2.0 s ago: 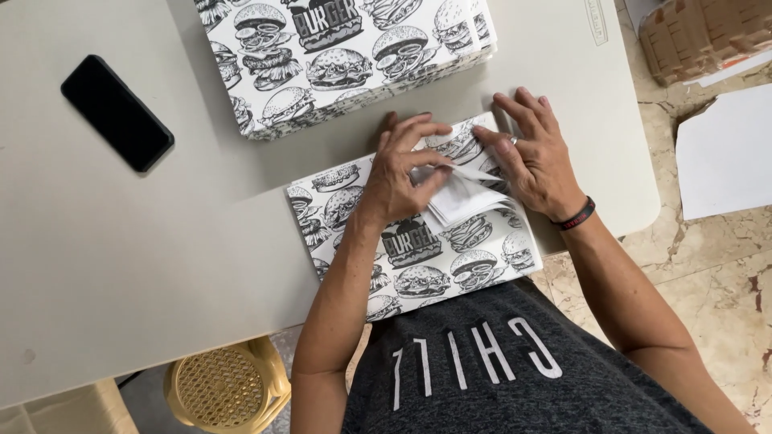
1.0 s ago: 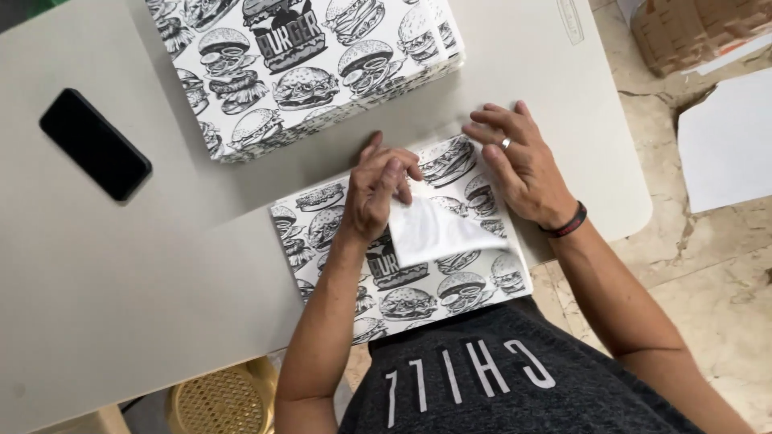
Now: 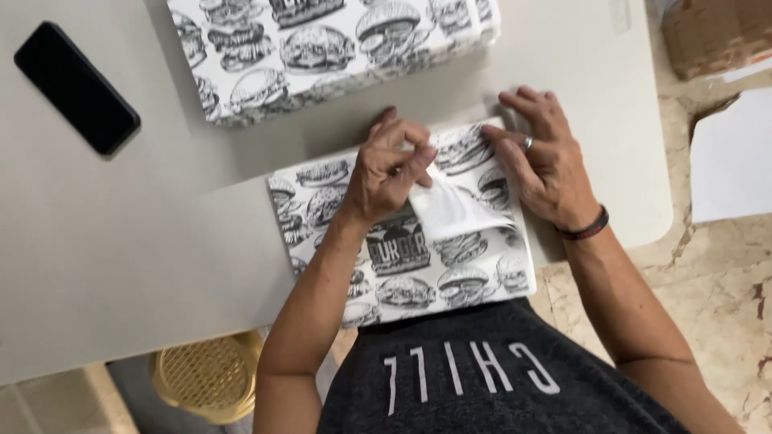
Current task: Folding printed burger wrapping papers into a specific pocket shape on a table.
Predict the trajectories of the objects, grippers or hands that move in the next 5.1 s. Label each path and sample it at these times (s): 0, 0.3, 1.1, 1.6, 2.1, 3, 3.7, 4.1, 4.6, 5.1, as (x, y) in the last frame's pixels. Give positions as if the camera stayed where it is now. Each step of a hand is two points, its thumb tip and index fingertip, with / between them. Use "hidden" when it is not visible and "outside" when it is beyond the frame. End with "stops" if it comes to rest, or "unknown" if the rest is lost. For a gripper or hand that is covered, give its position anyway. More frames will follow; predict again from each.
left hand: (436, 160)/(430, 187) (450, 170)/(424, 174) (454, 165)/(426, 178) (452, 165)/(441, 144) (452, 162)/(428, 179) (452, 159)/(429, 177) (452, 159)/(426, 179) (446, 161)/(440, 143) (449, 168)/(451, 155) (430, 166)/(430, 176)
right hand: (505, 145)/(484, 131) (484, 155)/(472, 140) (486, 151)/(481, 135) (507, 149)/(480, 125) (498, 150)/(476, 134) (496, 149)/(472, 136) (497, 148)/(473, 139) (495, 161)/(505, 123) (475, 162)/(483, 167) (485, 158)/(486, 163)

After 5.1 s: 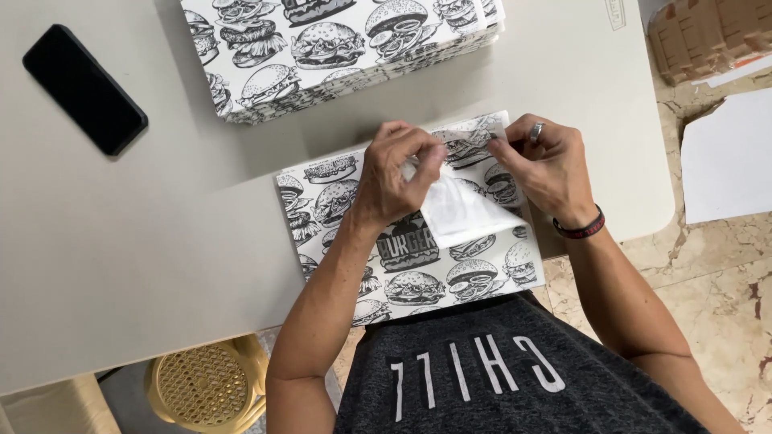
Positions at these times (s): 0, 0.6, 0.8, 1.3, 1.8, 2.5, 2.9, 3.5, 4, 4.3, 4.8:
left hand: (439, 156)/(439, 166) (433, 163)/(437, 171) (440, 161)/(448, 159) (445, 165)/(443, 163) (443, 142)/(460, 120) (454, 161)/(433, 161) (444, 148)/(434, 171) (456, 164)/(442, 146) (452, 153)/(434, 171) (449, 153)/(435, 135) (452, 151)/(437, 170)
right hand: (493, 147)/(493, 152) (499, 146)/(498, 149) (487, 149)/(492, 157) (489, 148)/(494, 154) (497, 161)/(482, 176) (497, 152)/(472, 134) (524, 137)/(493, 120) (523, 142)/(487, 128) (511, 144)/(482, 131) (530, 139)/(495, 127) (509, 144)/(480, 129)

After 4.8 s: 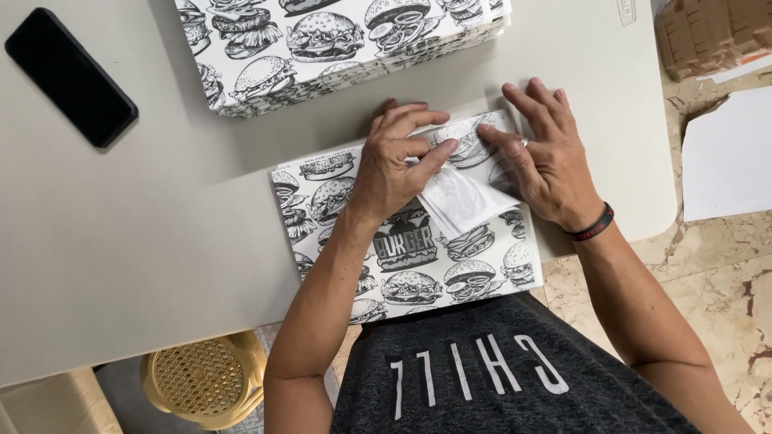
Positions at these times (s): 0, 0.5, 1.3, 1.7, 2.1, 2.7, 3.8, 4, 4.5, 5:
left hand: (452, 150)/(436, 169) (447, 147)/(436, 173) (453, 141)/(431, 168) (453, 144)/(433, 153) (454, 141)/(429, 165) (452, 140)/(432, 166) (452, 140)/(428, 165) (449, 141)/(434, 145) (453, 143)/(423, 167) (449, 141)/(428, 169)
right hand: (511, 145)/(482, 128) (527, 137)/(496, 126) (519, 136)/(491, 126) (525, 138)/(493, 119) (510, 141)/(486, 124) (521, 134)/(495, 120) (513, 142)/(485, 127) (536, 132)/(504, 114) (508, 147)/(480, 131) (530, 133)/(493, 126)

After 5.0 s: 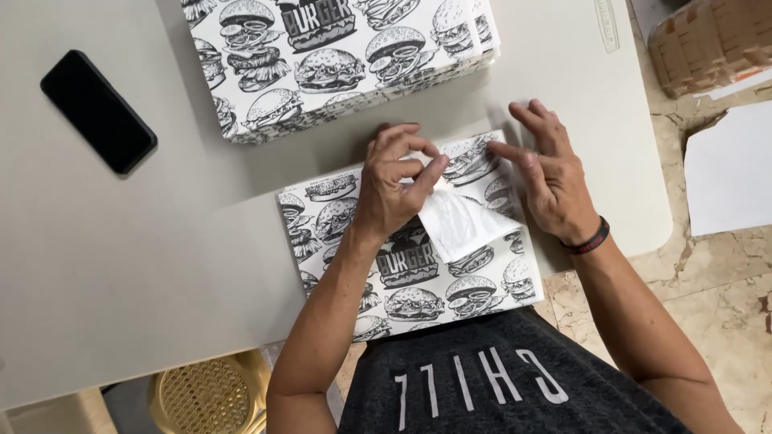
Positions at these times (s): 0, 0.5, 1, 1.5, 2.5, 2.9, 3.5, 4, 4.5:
thin stack of burger-print wrapping papers: (408, 237) (409, 238) (380, 287) (396, 248) (398, 241) stops
left hand: (446, 163)/(426, 189) (448, 166)/(423, 188) (357, 219)/(363, 243) (437, 174)/(411, 196) (445, 176)/(432, 186) (445, 170)/(424, 193) (441, 167)/(421, 190) (445, 169)/(425, 176) (443, 166)/(423, 190)
right hand: (521, 154)/(487, 148) (501, 168)/(473, 153) (406, 186)/(387, 176) (483, 169)/(459, 156) (497, 172)/(470, 159) (510, 158)/(481, 150) (516, 156)/(482, 151) (503, 167)/(473, 158) (500, 165)/(473, 155)

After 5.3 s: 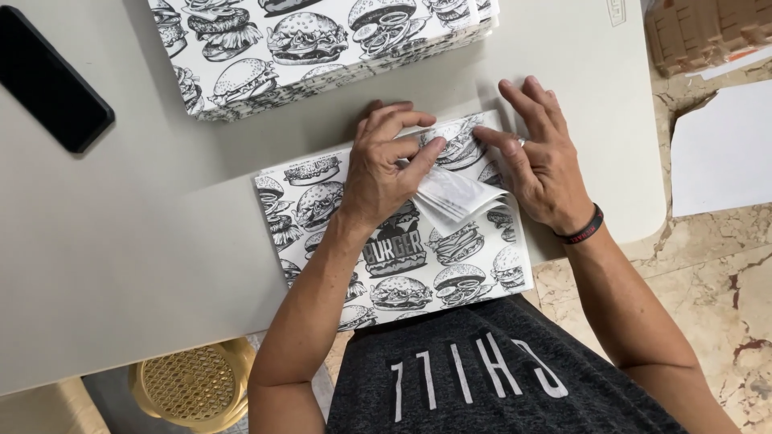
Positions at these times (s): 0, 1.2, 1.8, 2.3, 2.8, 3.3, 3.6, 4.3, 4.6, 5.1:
left hand: (440, 146)/(427, 165) (438, 155)/(443, 143) (429, 152)/(433, 135) (415, 139)/(417, 175) (440, 156)/(423, 162) (441, 151)/(425, 171) (441, 152)/(427, 166) (438, 149)/(428, 166) (433, 149)/(422, 157) (435, 146)/(423, 166)
right hand: (506, 144)/(476, 131) (478, 158)/(487, 160) (482, 156)/(485, 158) (509, 154)/(483, 127) (505, 157)/(473, 128) (497, 156)/(475, 133) (504, 161)/(469, 137) (501, 155)/(471, 136) (523, 140)/(490, 128) (502, 157)/(470, 138)

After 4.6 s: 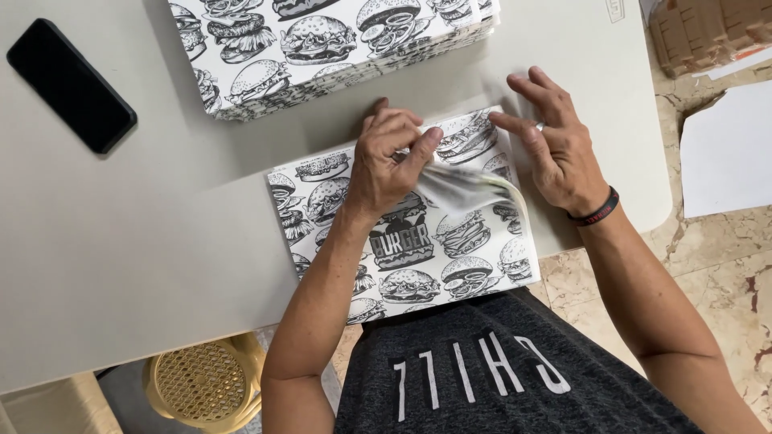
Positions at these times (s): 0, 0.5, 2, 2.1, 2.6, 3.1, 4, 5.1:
left hand: (438, 141)/(428, 151) (441, 140)/(429, 160) (443, 139)/(421, 166) stops
right hand: (525, 130)/(493, 121) (506, 147)/(474, 131) (498, 151)/(468, 133) (494, 154)/(465, 134) (510, 136)/(484, 120) (500, 148)/(473, 129) (509, 143)/(479, 121) (508, 139)/(481, 123)

